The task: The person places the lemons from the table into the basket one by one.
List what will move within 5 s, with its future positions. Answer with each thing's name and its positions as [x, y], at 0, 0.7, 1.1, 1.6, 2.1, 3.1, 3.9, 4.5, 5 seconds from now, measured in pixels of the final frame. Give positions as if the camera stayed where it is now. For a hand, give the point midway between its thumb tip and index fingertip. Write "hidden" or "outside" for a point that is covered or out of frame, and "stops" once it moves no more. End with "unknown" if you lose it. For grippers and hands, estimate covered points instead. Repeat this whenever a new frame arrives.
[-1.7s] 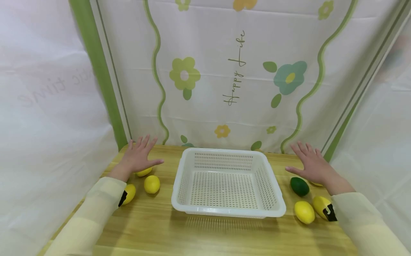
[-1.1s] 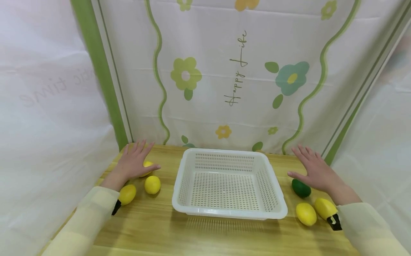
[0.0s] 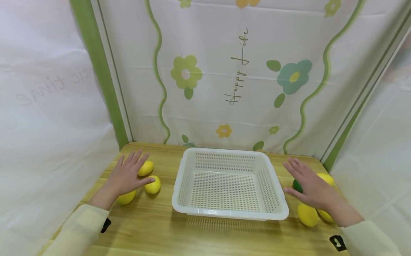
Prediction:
left hand: [149, 168] [146, 177] [146, 181] [141, 184] [137, 189] [133, 196] stops
right hand: [286, 178] [278, 192] [276, 197] stops

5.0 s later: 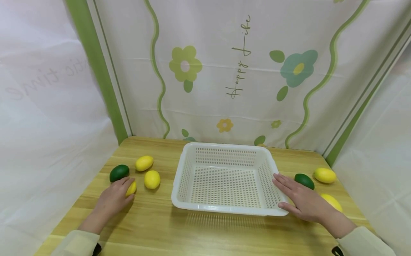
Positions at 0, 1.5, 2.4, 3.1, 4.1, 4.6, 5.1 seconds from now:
yellow lemon: [129, 188] [137, 180] [153, 171] [168, 164] [185, 158] [192, 158] [198, 160]
left hand: [131, 189] [139, 182] [155, 173] [170, 166] [188, 160] [195, 161] [201, 162]

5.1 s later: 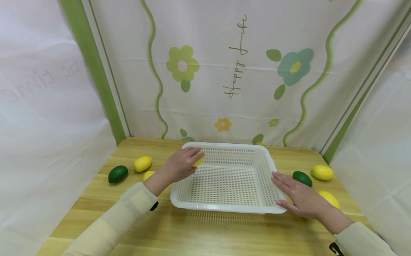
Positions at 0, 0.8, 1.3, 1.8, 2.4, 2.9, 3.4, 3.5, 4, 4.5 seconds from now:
yellow lemon: [196, 159] [205, 163] [207, 165] [206, 167] [205, 168] [204, 171] [205, 176] stops
left hand: [200, 162] [208, 166] [209, 168] [209, 170] [207, 171] [206, 172] [206, 171] [206, 171] [203, 167] [198, 163]

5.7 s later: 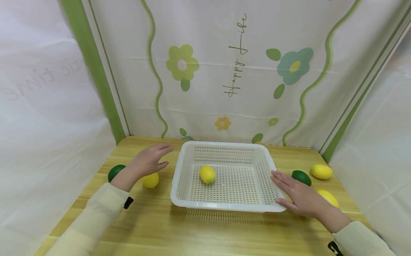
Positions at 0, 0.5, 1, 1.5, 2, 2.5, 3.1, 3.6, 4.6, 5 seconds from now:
yellow lemon: [151, 179] [151, 179] [151, 179] [151, 179] [153, 178] [153, 179] [153, 179] [153, 176] [156, 168] [158, 165]
left hand: [170, 158] [161, 166] [158, 173] [158, 177] [157, 181] [156, 182] [156, 182] [156, 178] [160, 170] [161, 165]

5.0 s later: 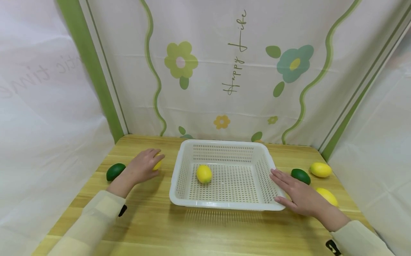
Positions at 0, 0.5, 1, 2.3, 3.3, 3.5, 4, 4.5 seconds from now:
yellow lemon: [156, 164] [158, 159] [169, 152] [192, 152] [196, 156] [196, 157] [197, 159] [199, 160]
left hand: [160, 164] [163, 158] [173, 153] [197, 154] [201, 160] stops

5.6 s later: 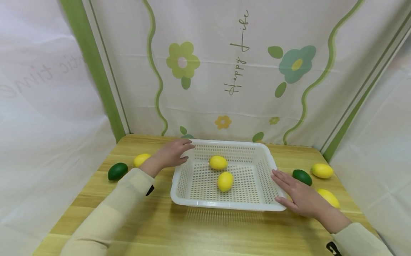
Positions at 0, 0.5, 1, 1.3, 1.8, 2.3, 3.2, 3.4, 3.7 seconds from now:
left hand: [190, 153] [178, 150] [165, 148] [159, 150] [152, 152] [151, 156] [148, 157] stops

